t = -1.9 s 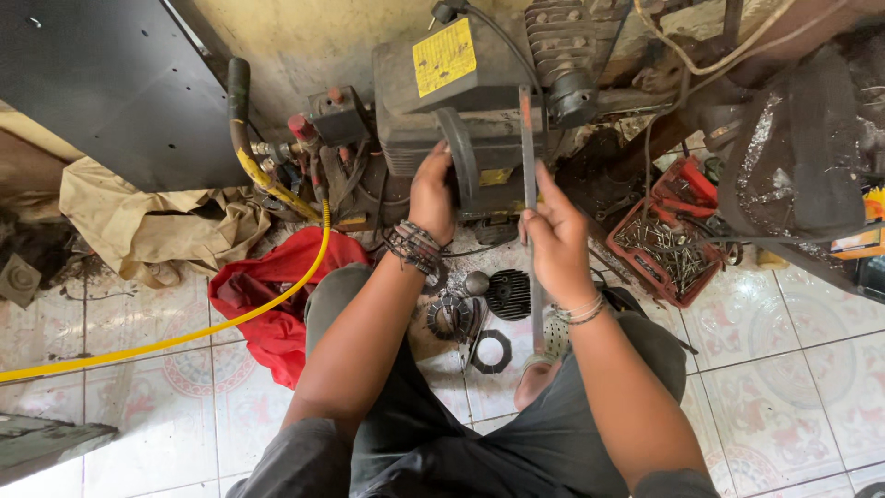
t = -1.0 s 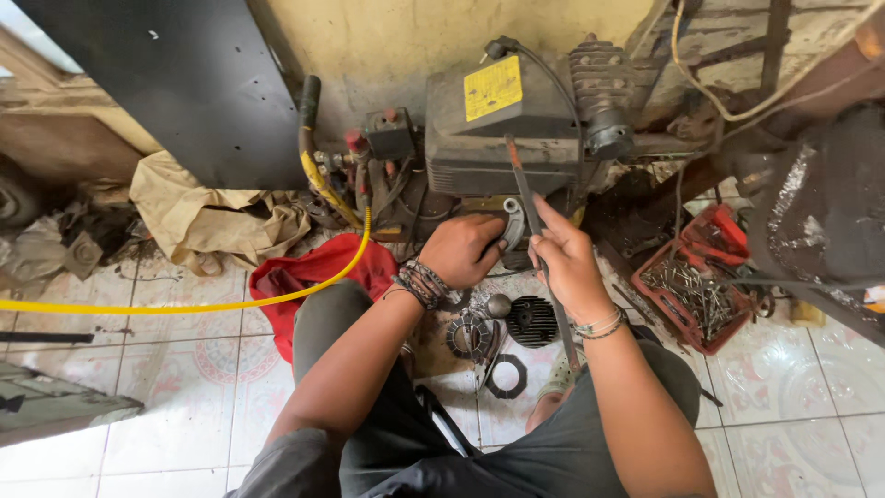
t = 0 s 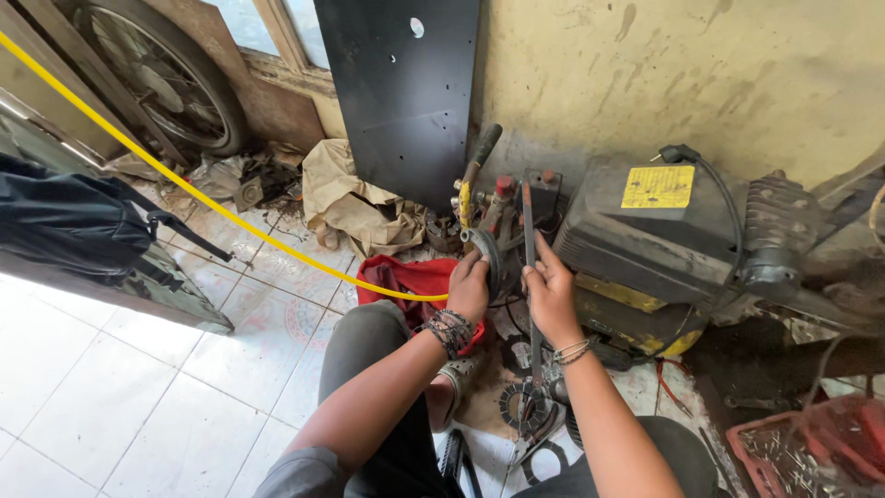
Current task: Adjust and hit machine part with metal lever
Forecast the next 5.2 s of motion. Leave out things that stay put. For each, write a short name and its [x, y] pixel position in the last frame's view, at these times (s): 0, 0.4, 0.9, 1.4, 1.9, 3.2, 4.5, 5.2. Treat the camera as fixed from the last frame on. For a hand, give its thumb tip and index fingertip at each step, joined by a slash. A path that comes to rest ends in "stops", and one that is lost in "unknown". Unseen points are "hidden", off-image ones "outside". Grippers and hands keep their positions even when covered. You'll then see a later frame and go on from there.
curved grey brake shoe: [489, 259] [465, 257] [469, 259] [479, 258] [523, 258] [692, 332] [695, 336] [680, 323]
long flat metal blade with orange tip: [531, 270] [504, 254] [504, 254] [516, 252] [558, 263] [741, 370] [730, 332] [718, 321]
left hand: [492, 255]/[489, 247] [463, 249]/[459, 244] [456, 259]/[455, 255] [469, 254]/[466, 247] [517, 251]/[515, 246] [677, 330]/[688, 330] [697, 338]/[712, 332] [674, 334]/[686, 327]
right hand: [528, 270]/[536, 232] [503, 262]/[508, 224] [502, 261]/[505, 222] [514, 259]/[520, 221] [556, 272]/[566, 234] [732, 393]/[770, 356] [717, 395]/[739, 344] [702, 387]/[721, 335]

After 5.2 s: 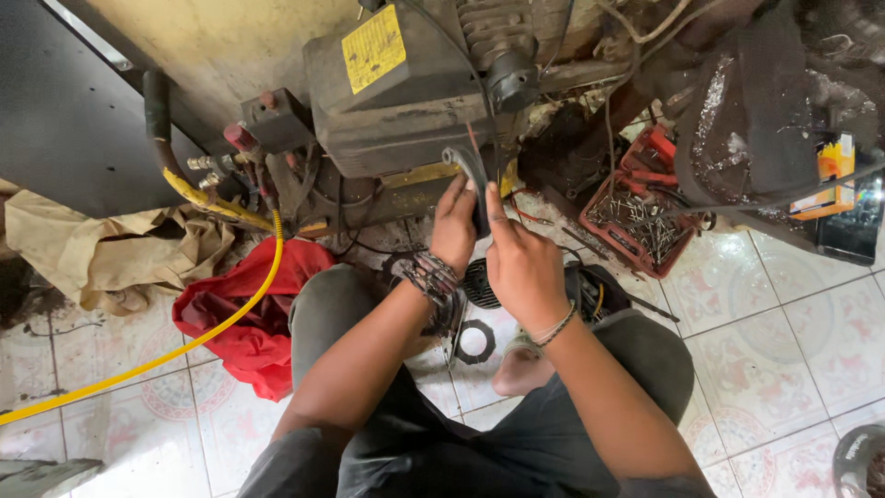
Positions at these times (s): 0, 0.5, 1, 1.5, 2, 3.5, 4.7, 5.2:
curved grey brake shoe: [474, 180] [461, 175] [460, 173] [472, 177] [456, 171] [452, 163] [473, 185] [472, 178]
long flat metal blade with orange tip: [483, 172] [468, 170] [469, 171] [478, 165] [467, 175] [464, 173] [481, 166] [482, 169]
left hand: [475, 194]/[482, 179] [460, 190]/[464, 173] [461, 177]/[461, 167] [474, 177]/[487, 173] [452, 173]/[457, 163] [444, 180]/[456, 160] [478, 191]/[480, 173] [478, 184]/[486, 167]

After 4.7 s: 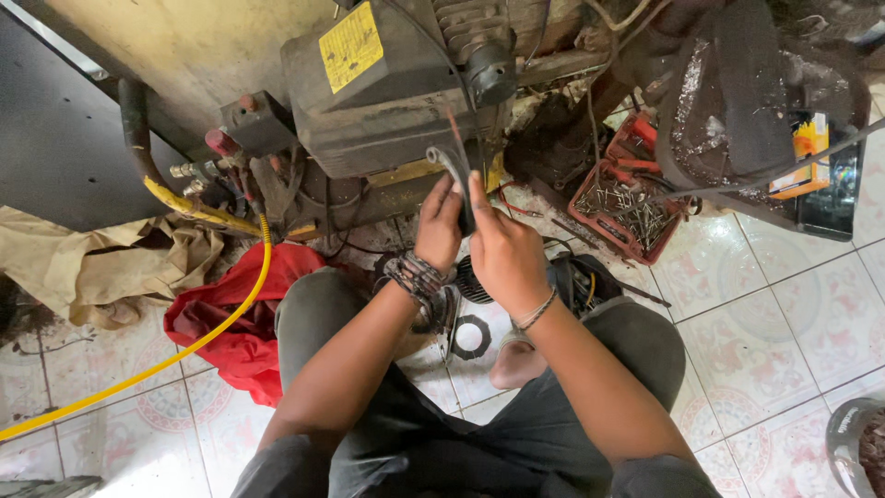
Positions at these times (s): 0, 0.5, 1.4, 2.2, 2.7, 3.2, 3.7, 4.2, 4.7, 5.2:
curved grey brake shoe: [458, 180] [456, 172] [446, 171] [441, 167] [463, 181] [457, 179] [452, 169] [458, 172] [440, 165] [411, 162]
long flat metal blade with orange tip: [463, 160] [464, 163] [452, 162] [449, 161] [469, 157] [465, 164] [459, 160] [463, 156] [447, 161] [472, 201]
left hand: [463, 185]/[465, 167] [462, 179]/[469, 161] [445, 170]/[455, 155] [442, 167]/[443, 153] [466, 184]/[476, 168] [464, 182]/[466, 172] [456, 174]/[454, 163] [459, 183]/[462, 170] [449, 165]/[446, 151] [401, 152]/[413, 153]

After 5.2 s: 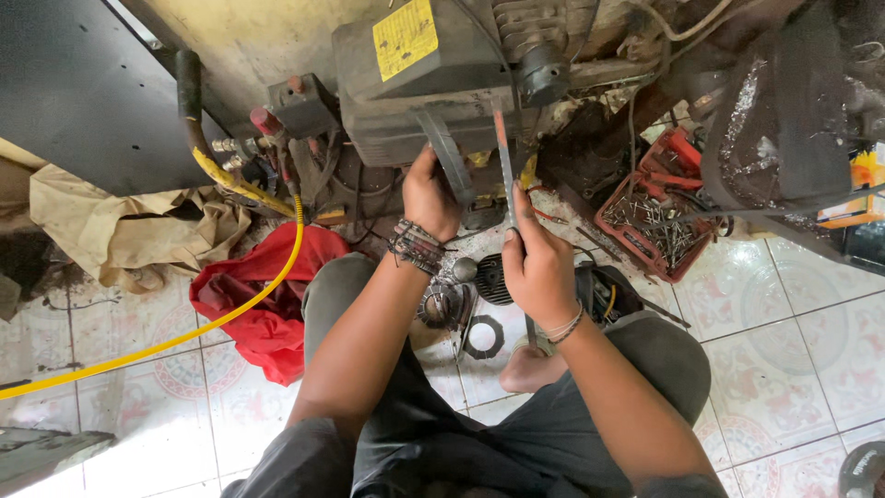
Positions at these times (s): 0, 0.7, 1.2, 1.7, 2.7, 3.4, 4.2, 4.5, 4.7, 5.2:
curved grey brake shoe: [448, 156] [471, 166] [472, 165] [456, 162] [468, 169] [469, 170] [475, 170] [486, 177] [471, 167] [485, 178]
long flat metal blade with orange tip: [510, 201] [486, 166] [485, 168] [469, 170] [480, 165] [482, 163] [487, 157] [497, 157] [484, 166] [497, 161]
left hand: [440, 145]/[451, 147] [452, 159]/[467, 150] [474, 179]/[485, 168] [451, 176]/[463, 157] [473, 182]/[484, 166] [474, 172]/[476, 160] [477, 185]/[483, 170] [480, 179]/[482, 169] [465, 160]/[470, 147] [489, 187]/[496, 173]
right hand: [520, 231]/[515, 189] [509, 235]/[498, 191] [507, 235]/[492, 183] [497, 243]/[480, 193] [502, 234]/[489, 183] [498, 230]/[488, 180] [505, 230]/[494, 179] [510, 225]/[503, 172] [504, 240]/[491, 189] [510, 231]/[504, 179]

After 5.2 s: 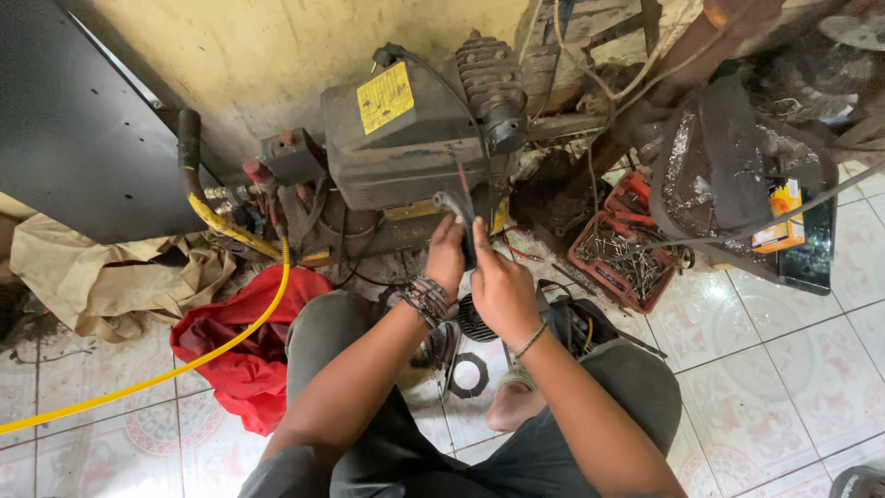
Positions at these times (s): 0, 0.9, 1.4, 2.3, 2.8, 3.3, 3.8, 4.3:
curved grey brake shoe: [462, 221] [466, 224] [462, 222] [466, 223] [449, 209] [440, 208] [439, 205] [460, 215]
long flat metal blade with orange tip: [470, 205] [480, 203] [473, 204] [474, 202] [457, 201] [450, 210] [451, 205] [468, 195]
left hand: [466, 229]/[472, 216] [470, 233]/[478, 228] [463, 227]/[468, 217] [463, 233]/[475, 221] [452, 214]/[466, 206] [438, 212]/[446, 199] [434, 215]/[443, 202] [470, 224]/[477, 214]
right hand: [485, 267]/[477, 220] [491, 266]/[485, 217] [487, 271]/[480, 222] [487, 264]/[479, 216] [477, 267]/[466, 217] [476, 279]/[460, 233] [473, 270]/[460, 221] [485, 257]/[474, 207]

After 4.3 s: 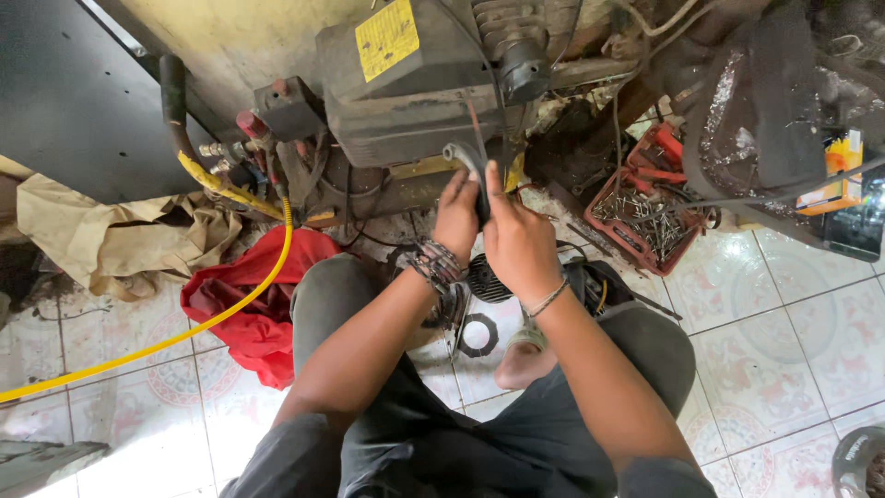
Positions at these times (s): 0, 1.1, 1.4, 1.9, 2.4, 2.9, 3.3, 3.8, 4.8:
curved grey brake shoe: [473, 172] [456, 167] [433, 160] [452, 168] [462, 176] [453, 173] [458, 176] [436, 170] [424, 169]
long flat metal blade with orange tip: [483, 149] [465, 157] [445, 169] [460, 164] [468, 158] [460, 162] [463, 159] [444, 168] [437, 178]
left hand: [484, 182]/[491, 170] [462, 178]/[471, 164] [421, 154]/[438, 142] [453, 182]/[464, 169] [461, 187]/[475, 175] [457, 183]/[467, 174] [460, 187]/[467, 178] [429, 169]/[444, 165] [423, 164]/[441, 163]
right hand: [500, 219]/[489, 163] [486, 228]/[472, 173] [477, 243]/[457, 193] [486, 235]/[471, 181] [487, 225]/[474, 172] [484, 229]/[469, 178] [485, 228]/[473, 176] [476, 241]/[460, 191] [473, 245]/[454, 203]

